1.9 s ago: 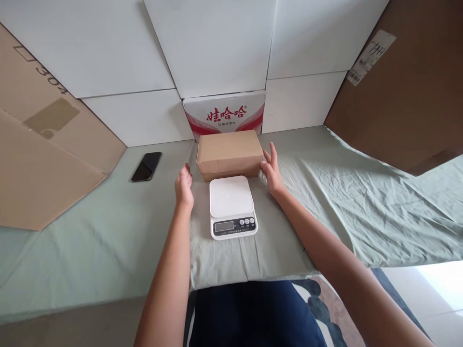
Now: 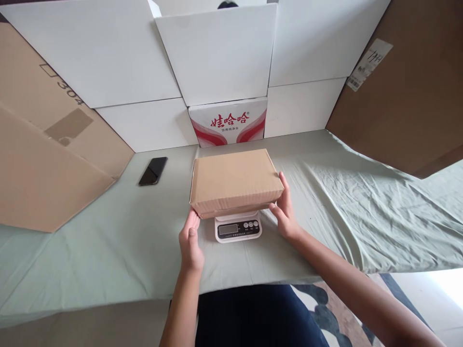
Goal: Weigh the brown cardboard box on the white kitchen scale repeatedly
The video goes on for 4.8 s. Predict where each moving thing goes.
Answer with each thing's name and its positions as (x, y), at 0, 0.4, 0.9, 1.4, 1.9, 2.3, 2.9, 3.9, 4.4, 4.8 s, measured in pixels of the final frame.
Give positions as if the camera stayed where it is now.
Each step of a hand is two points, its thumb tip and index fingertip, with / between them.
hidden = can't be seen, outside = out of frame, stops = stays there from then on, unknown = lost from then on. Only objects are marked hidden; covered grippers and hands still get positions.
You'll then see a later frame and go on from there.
brown cardboard box: (235, 182) (231, 153) (232, 158) (234, 150) (231, 182) (232, 183) (230, 147) (230, 156) (229, 178) (231, 184)
left hand: (190, 227)/(195, 203) (197, 169)/(206, 166) (189, 173)/(196, 169) (197, 180)/(203, 172) (186, 225)/(196, 207) (187, 223)/(188, 201) (193, 174)/(201, 165) (200, 178)/(203, 168) (185, 239)/(184, 208) (189, 234)/(186, 209)
right hand: (270, 204)/(280, 174) (256, 165)/(265, 142) (259, 168)/(267, 149) (260, 174)/(276, 144) (266, 210)/(274, 177) (269, 205)/(279, 174) (259, 168)/(267, 141) (254, 172)/(263, 148) (269, 213)/(277, 181) (269, 210)/(274, 178)

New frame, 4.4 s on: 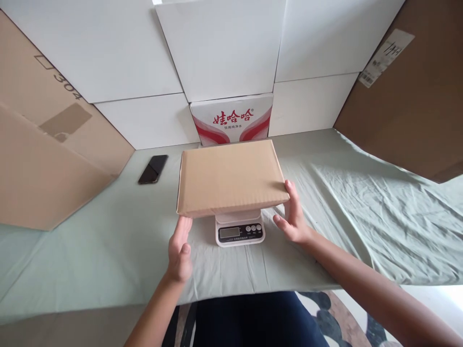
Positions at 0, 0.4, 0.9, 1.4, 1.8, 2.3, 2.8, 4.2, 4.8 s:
brown cardboard box: (231, 178) (233, 185) (234, 183) (232, 150) (232, 158) (232, 158) (236, 162) (235, 182) (235, 182)
left hand: (184, 242)/(184, 209) (188, 237)/(185, 209) (190, 238)/(187, 208) (192, 174)/(199, 164) (189, 175)/(196, 166) (194, 176)/(202, 167) (182, 210)/(192, 186) (176, 221)/(186, 197) (184, 225)/(194, 203)
right hand: (274, 218)/(284, 183) (274, 213)/(280, 180) (276, 211)/(282, 179) (263, 166)/(269, 141) (264, 165)/(270, 145) (261, 169)/(266, 148) (274, 194)/(285, 157) (288, 186)/(290, 164) (289, 191)/(285, 167)

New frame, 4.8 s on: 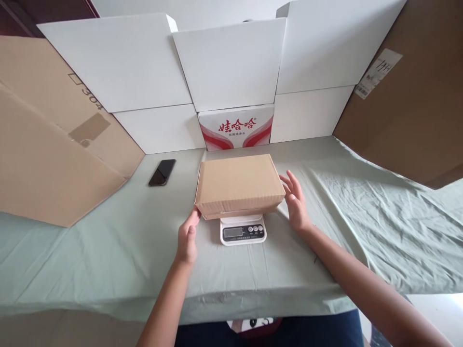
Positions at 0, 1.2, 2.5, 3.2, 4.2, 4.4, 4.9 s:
brown cardboard box: (239, 185) (241, 161) (240, 185) (240, 185) (239, 177) (237, 151) (237, 163)
left hand: (192, 223)/(200, 204) (202, 174)/(209, 172) (191, 222)/(206, 201) (183, 223)/(196, 199) (181, 216)/(197, 193) (189, 180)/(205, 168) (200, 175)/(211, 172)
right hand: (288, 194)/(285, 172) (266, 170)/(274, 154) (274, 207)/(281, 181) (283, 202)/(290, 176) (277, 200)/(287, 167) (270, 175)/(280, 146) (258, 173)/(265, 154)

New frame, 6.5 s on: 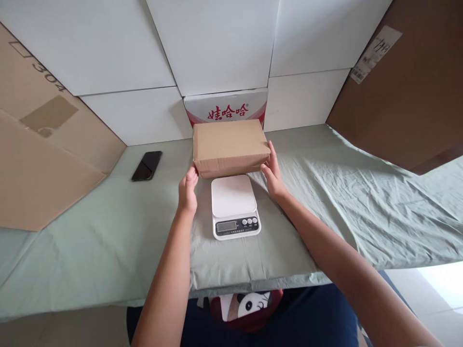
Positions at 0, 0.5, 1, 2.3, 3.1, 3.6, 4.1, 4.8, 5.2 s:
brown cardboard box: (230, 147) (231, 171) (232, 176) (232, 177) (228, 165) (231, 149) (230, 152) (230, 152) (232, 143)
left hand: (187, 173)/(198, 161) (179, 223)/(191, 194) (180, 225)/(191, 198) (158, 225)/(173, 195) (169, 212)/(188, 190) (194, 170)/(200, 160) (152, 174)/(166, 162) (194, 170)/(203, 163) (195, 174)/(201, 159)
right hand: (262, 163)/(268, 139) (270, 200)/(279, 170) (271, 196)/(275, 170) (295, 181)/(297, 158) (277, 186)/(275, 155) (257, 162)/(263, 140) (285, 155)/(294, 142) (256, 165)/(260, 144) (264, 163)/(270, 136)

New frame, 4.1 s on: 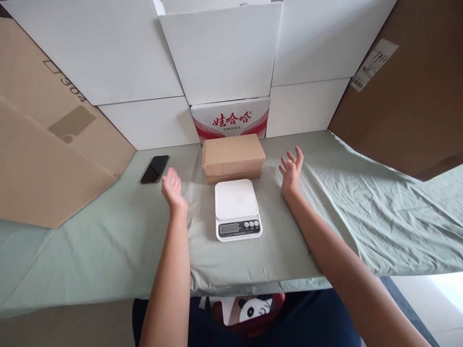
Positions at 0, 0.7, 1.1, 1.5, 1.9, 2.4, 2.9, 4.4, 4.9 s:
brown cardboard box: (233, 157) (233, 157) (235, 148) (235, 174) (235, 181) (236, 182) (236, 181) (233, 159) (232, 149)
left hand: (160, 177)/(173, 166) (199, 173)/(207, 167) (199, 177)/(205, 163) (186, 231)/(197, 200) (189, 227)/(197, 202) (187, 226)/(197, 204) (188, 224)/(197, 203) (196, 174)/(203, 168) (199, 178)/(205, 168)
right hand: (286, 160)/(295, 147) (258, 170)/(262, 149) (265, 168)/(271, 142) (273, 203)/(285, 171) (271, 206)/(278, 178) (273, 205)/(279, 176) (276, 204)/(284, 175) (261, 168)/(263, 150) (263, 171)/(268, 145)

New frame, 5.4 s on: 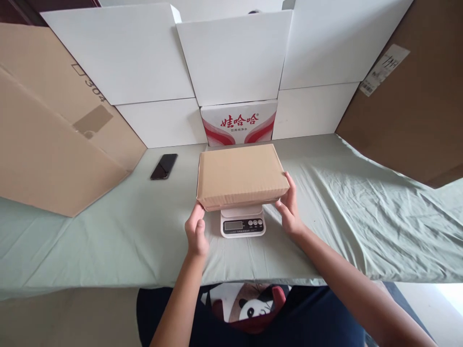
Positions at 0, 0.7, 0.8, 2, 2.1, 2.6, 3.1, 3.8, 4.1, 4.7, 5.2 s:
brown cardboard box: (241, 176) (240, 181) (240, 180) (240, 155) (239, 157) (239, 157) (239, 149) (241, 181) (242, 182) (241, 181) (240, 152)
left hand: (201, 218)/(206, 197) (200, 215)/(203, 197) (198, 216)/(196, 195) (208, 169)/(214, 164) (209, 169)/(213, 164) (195, 169)/(204, 164) (206, 172)/(211, 162) (202, 219)/(205, 198) (202, 219)/(203, 198) (204, 219)/(205, 197) (216, 166)/(218, 160)
right hand: (276, 202)/(285, 173) (275, 200)/(280, 176) (278, 199)/(288, 172) (263, 167)/(268, 153) (263, 167)/(266, 154) (270, 165)/(274, 151) (265, 169)/(271, 147) (275, 198)/(279, 174) (276, 198)/(282, 173) (277, 198)/(282, 174) (265, 159)/(268, 144)

